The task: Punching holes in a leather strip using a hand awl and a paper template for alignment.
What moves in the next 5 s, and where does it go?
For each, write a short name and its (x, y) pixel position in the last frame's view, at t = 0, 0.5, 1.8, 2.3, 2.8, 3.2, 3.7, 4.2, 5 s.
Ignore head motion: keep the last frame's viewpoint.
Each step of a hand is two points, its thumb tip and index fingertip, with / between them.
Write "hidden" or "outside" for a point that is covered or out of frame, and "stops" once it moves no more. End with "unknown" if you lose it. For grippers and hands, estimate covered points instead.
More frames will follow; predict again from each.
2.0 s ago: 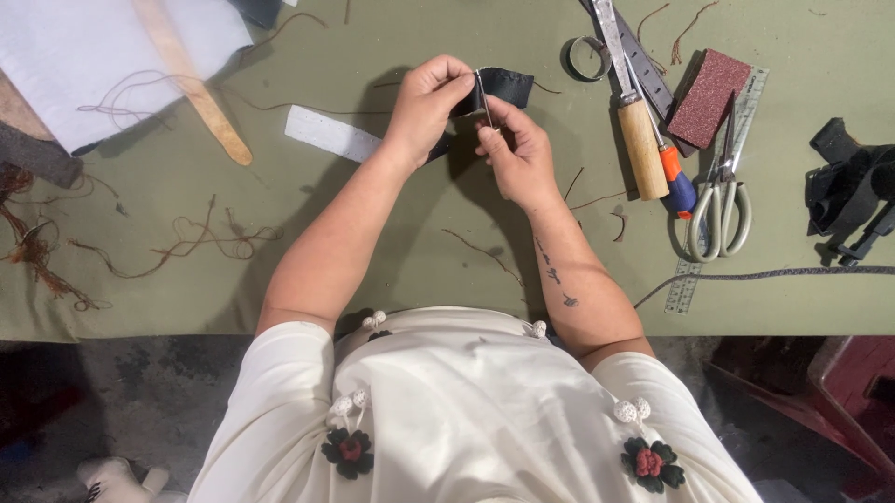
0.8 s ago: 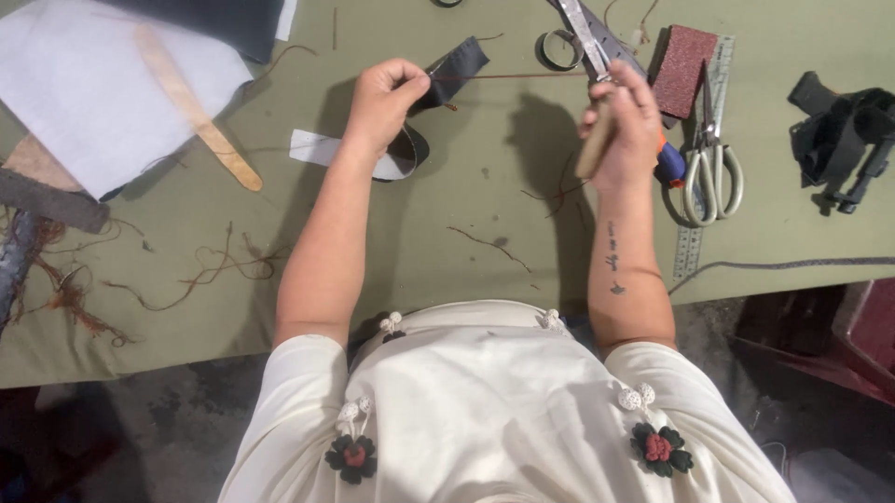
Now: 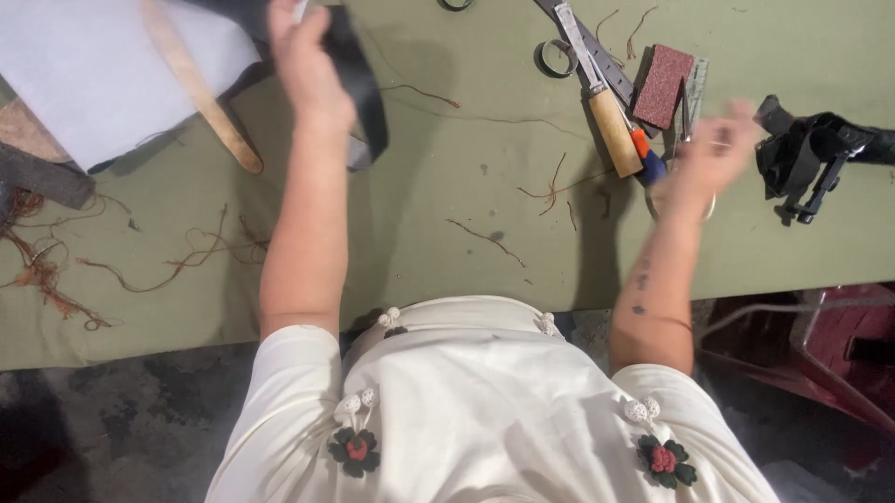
black leather strip with white backing: (355, 77) (455, 96) (460, 74) (451, 78) (443, 80) (437, 88) (435, 88) (442, 89) (455, 106)
wooden-handled awl: (716, 144) (481, 145) (513, 114) (471, 136) (473, 128) (479, 123) (483, 119) (485, 119) (478, 133)
long brown thread: (489, 119) hidden (505, 75) stops
left hand: (327, 16)/outside (453, 85)/(475, 71) (414, 61)/(428, 54) (407, 75)/(423, 50) (415, 76)/(412, 56) (401, 86)/(395, 85) (397, 99)/(392, 93) (423, 104)/(417, 87) (424, 105)/(433, 98)
right hand: (697, 120)/(708, 116) (453, 128)/(458, 112) (494, 110)/(501, 84) (457, 142)/(453, 118) (465, 138)/(457, 102) (465, 130)/(475, 80) (472, 134)/(481, 77) (465, 125)/(485, 74) (469, 135)/(465, 90)

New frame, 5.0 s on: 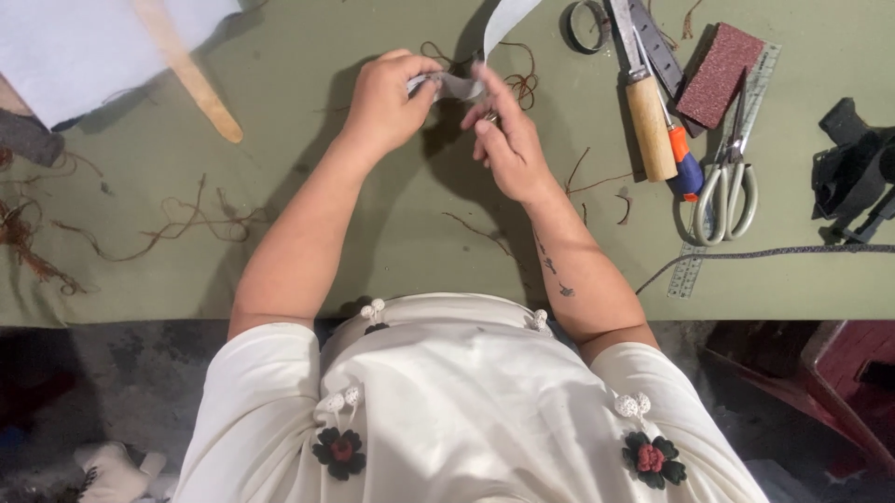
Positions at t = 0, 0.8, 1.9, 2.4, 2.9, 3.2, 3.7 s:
black leather strip with white backing: (468, 84) (460, 75) (462, 75) (468, 73) (473, 80) (501, 54) (474, 73)
wooden-handled awl: (491, 122) (462, 131) (463, 132) (465, 132) (471, 133) (492, 108) (469, 125)
left hand: (433, 80)/(444, 73) (427, 85)/(442, 76) (439, 73)/(445, 67) (438, 72)/(443, 77) (451, 91)/(451, 91) (427, 73)/(428, 78) (446, 76)/(467, 69)
right hand: (480, 124)/(480, 69) (458, 139)/(448, 97) (460, 138)/(453, 98) (461, 138)/(453, 100) (461, 135)/(453, 100) (483, 112)/(487, 70) (462, 128)/(455, 92)

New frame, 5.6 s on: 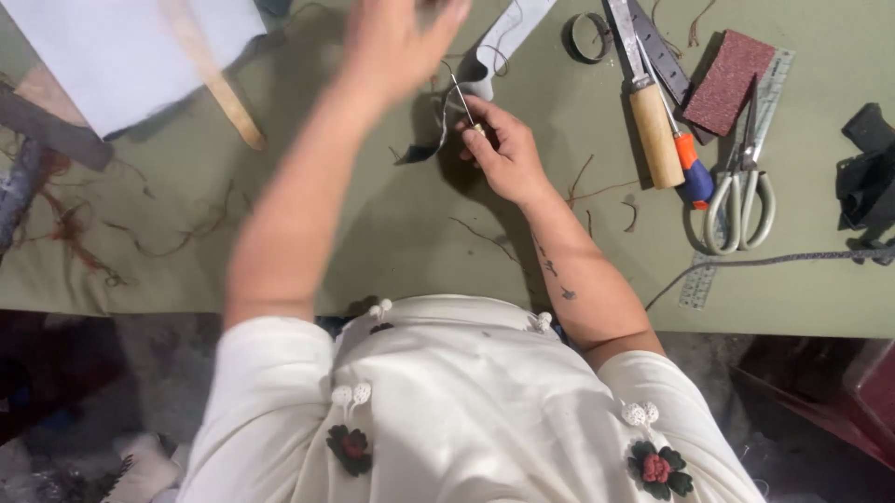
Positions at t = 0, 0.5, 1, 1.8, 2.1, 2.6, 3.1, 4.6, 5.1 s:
black leather strip with white backing: (477, 87) (477, 85) (474, 85) (482, 87) (478, 93) (489, 83) (478, 93) (434, 72) (455, 95)
wooden-handled awl: (477, 130) (473, 130) (472, 132) (476, 134) (471, 139) (486, 129) (475, 134) (480, 156) (486, 157)
long brown thread: hidden (496, 47) (496, 47) (498, 50) (501, 47) (491, 54) (498, 55) (427, 83) (454, 103)
right hand: (469, 130)/(459, 97) (463, 133)/(460, 103) (460, 134)/(459, 106) (466, 132)/(463, 101) (464, 140)/(457, 112) (477, 128)/(471, 99) (466, 138)/(463, 109) (460, 148)/(451, 120) (459, 120)/(463, 128)

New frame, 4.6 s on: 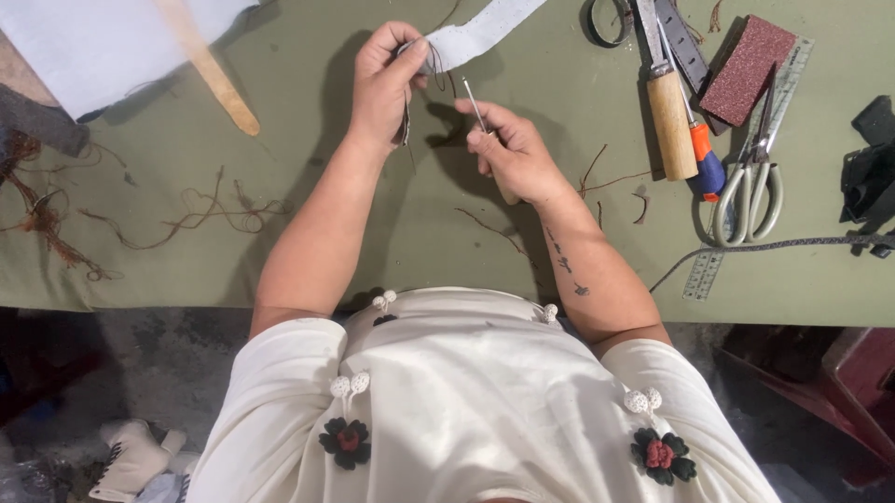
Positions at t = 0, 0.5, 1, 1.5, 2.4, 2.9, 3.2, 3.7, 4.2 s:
black leather strip with white backing: (445, 50) (467, 76) (463, 79) (457, 57) (439, 44) (265, 16) (440, 47) (454, 112) (438, 84)
wooden-handled awl: (491, 142) (497, 143) (510, 146) (526, 196) (833, 189) (795, 154) (489, 146) (505, 137) (582, 106)
long brown thread: (436, 63) (465, 86) (477, 89) (473, 106) (601, 114) (513, 87) (567, 101) (567, 101) (523, 90)
left hand: (425, 44)/(421, 51) (458, 73)/(450, 81) (455, 75)/(448, 82) (434, 55)/(432, 61) (413, 43)/(411, 49) outside (433, 60)/(433, 45) (438, 82)/(461, 60) (449, 86)/(455, 79)
right hand: (470, 133)/(460, 103) (470, 104)/(474, 112) (503, 109)/(511, 122) (520, 169)/(498, 160) (868, 154)/(886, 110) (760, 131)/(782, 102) (447, 147)/(478, 60) (474, 141)/(468, 96) (556, 80)/(567, 49)

